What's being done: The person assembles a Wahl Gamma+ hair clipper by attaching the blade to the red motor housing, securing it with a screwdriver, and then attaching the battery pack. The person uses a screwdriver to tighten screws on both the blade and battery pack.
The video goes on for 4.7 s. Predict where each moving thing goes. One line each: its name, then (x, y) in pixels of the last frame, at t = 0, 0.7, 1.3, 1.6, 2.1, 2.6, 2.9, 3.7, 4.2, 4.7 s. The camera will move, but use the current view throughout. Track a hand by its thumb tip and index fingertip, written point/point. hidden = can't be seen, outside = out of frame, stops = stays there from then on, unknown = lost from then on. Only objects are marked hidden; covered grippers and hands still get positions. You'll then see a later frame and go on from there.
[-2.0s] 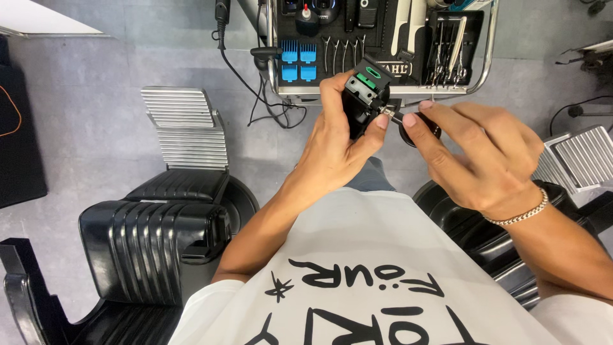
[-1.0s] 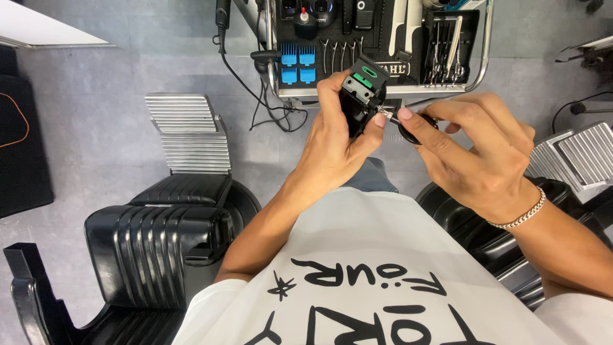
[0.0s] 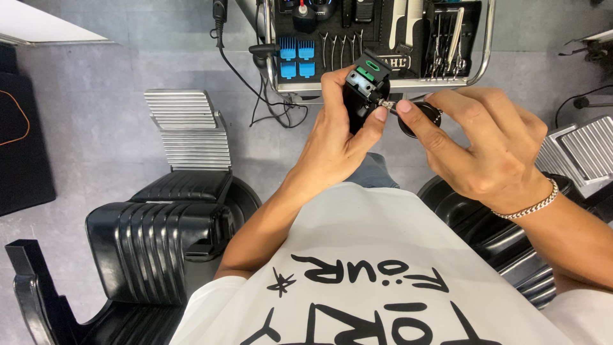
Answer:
left hand: (383, 112)/(358, 70) (382, 114)/(351, 69) (383, 115)/(356, 70) (386, 113)/(349, 66) (379, 109)/(347, 64) (385, 113)/(344, 61) (381, 108)/(340, 64) (384, 113)/(344, 65) (377, 111)/(349, 66) (379, 114)/(352, 69)
right hand: (432, 110)/(399, 101) (406, 125)/(411, 113) (429, 119)/(399, 108) (407, 118)/(396, 123) (417, 110)/(400, 93) (399, 126)/(402, 110) (399, 125)/(404, 107) (389, 123)/(392, 118) (412, 128)/(408, 105) (426, 111)/(395, 85)

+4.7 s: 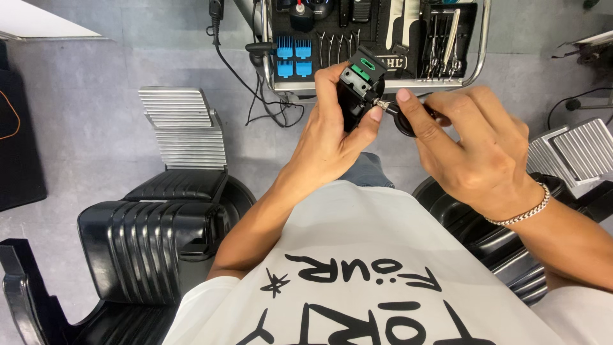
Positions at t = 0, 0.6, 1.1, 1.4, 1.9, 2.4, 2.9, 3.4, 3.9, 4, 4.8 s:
left hand: (378, 112)/(352, 66) (380, 108)/(342, 62) (383, 111)/(353, 63) (383, 109)/(353, 62) (383, 111)/(356, 65) (383, 108)/(346, 57) (386, 110)/(353, 67) (387, 111)/(345, 55) (383, 109)/(347, 65) stops
right hand: (426, 109)/(396, 83) (406, 119)/(393, 128) (423, 114)/(413, 103) (430, 110)/(413, 99) (430, 107)/(413, 100) (398, 124)/(403, 119) (418, 112)/(408, 95) (406, 122)/(398, 125) (427, 117)/(401, 94) (424, 113)/(403, 93) (433, 104)/(399, 93)

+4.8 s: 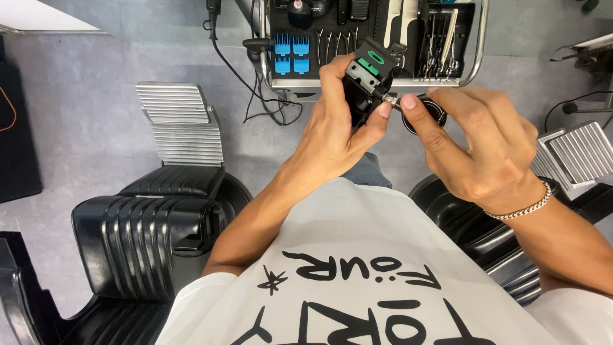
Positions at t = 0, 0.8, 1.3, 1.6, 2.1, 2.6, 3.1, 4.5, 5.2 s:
small round-handled screwdriver with chain: (419, 110) (421, 115) (416, 109) (420, 109) (407, 115) (427, 107) (416, 112) stops
right hand: (438, 105)/(406, 93) (434, 113)/(420, 88) (428, 106)/(411, 81) (432, 96)/(412, 81) (421, 118)/(407, 87) (421, 110)/(416, 110) (432, 114)/(413, 102) (433, 114)/(412, 102) (403, 121)/(411, 108)

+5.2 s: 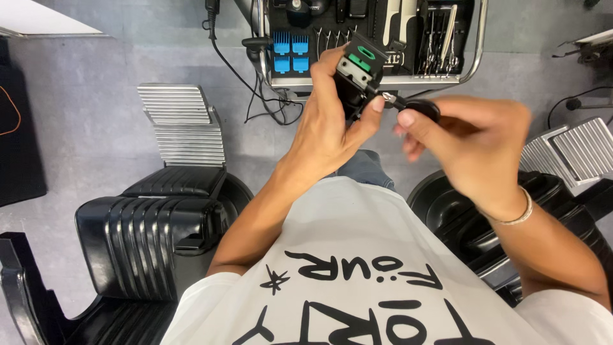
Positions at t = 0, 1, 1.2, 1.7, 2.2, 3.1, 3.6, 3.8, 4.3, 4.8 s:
left hand: (380, 101)/(345, 56) (380, 107)/(357, 62) (381, 102)/(355, 58) (382, 103)/(357, 63) (382, 100)/(356, 46) (383, 102)/(358, 56) (388, 100)/(355, 51) (389, 99)/(358, 46) (385, 102)/(362, 52) (385, 104)/(361, 59)
right hand: (402, 118)/(409, 105) (420, 97)/(401, 89) (423, 100)/(402, 92) (420, 101)/(398, 91) (397, 105)/(399, 108) (427, 102)/(404, 91) (412, 103)/(399, 108) (416, 109)/(409, 112) (423, 92)/(404, 82) (424, 99)/(402, 91)

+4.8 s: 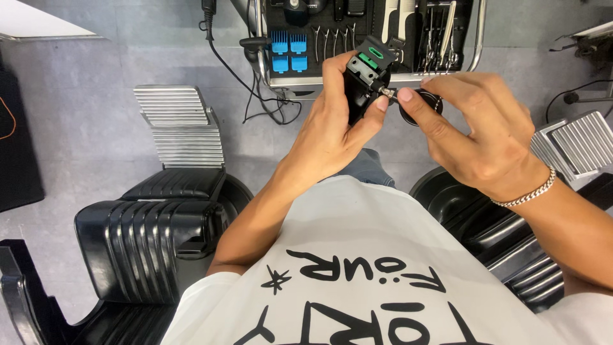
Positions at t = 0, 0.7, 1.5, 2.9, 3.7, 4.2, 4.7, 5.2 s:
small round-handled screwdriver with chain: (415, 103) (411, 101) (418, 99) (415, 103) (401, 109) (406, 107) (405, 112) (407, 112)
left hand: (384, 102)/(360, 57) (385, 99)/(353, 49) (386, 99)/(359, 56) (383, 104)/(361, 58) (381, 103)/(355, 58) (388, 103)/(358, 54) (381, 105)/(354, 60) (368, 98)/(353, 56)
right hand: (424, 96)/(402, 88) (403, 106)/(393, 105) (429, 97)/(406, 86) (423, 99)/(403, 83) (416, 99)/(400, 83) (431, 107)/(418, 93) (406, 108)/(410, 95) (406, 107)/(410, 95)

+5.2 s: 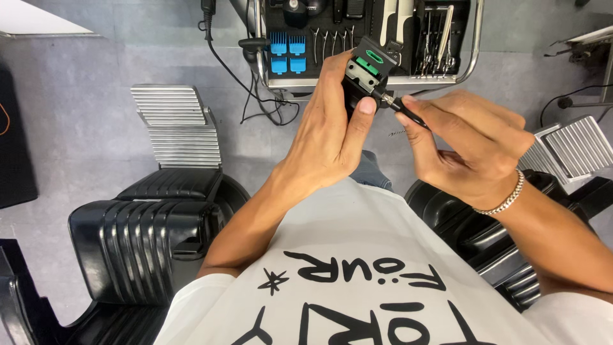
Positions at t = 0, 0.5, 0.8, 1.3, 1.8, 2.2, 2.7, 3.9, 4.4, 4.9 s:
black and red hair clipper: (364, 81) (360, 82) (359, 81) (357, 85) (362, 106) stops
small round-handled screwdriver with chain: (408, 113) (407, 114) (407, 113) (404, 112) (428, 99) (405, 80) (405, 77) (413, 98) stops
right hand: (407, 108)/(411, 96) (396, 112)/(405, 97) (394, 107)/(402, 95) (390, 106)/(396, 93) (412, 101)/(412, 80) (391, 102)/(394, 76) (397, 91)/(398, 67) (388, 106)/(395, 97) (393, 96)/(403, 87) (375, 109)/(397, 88)

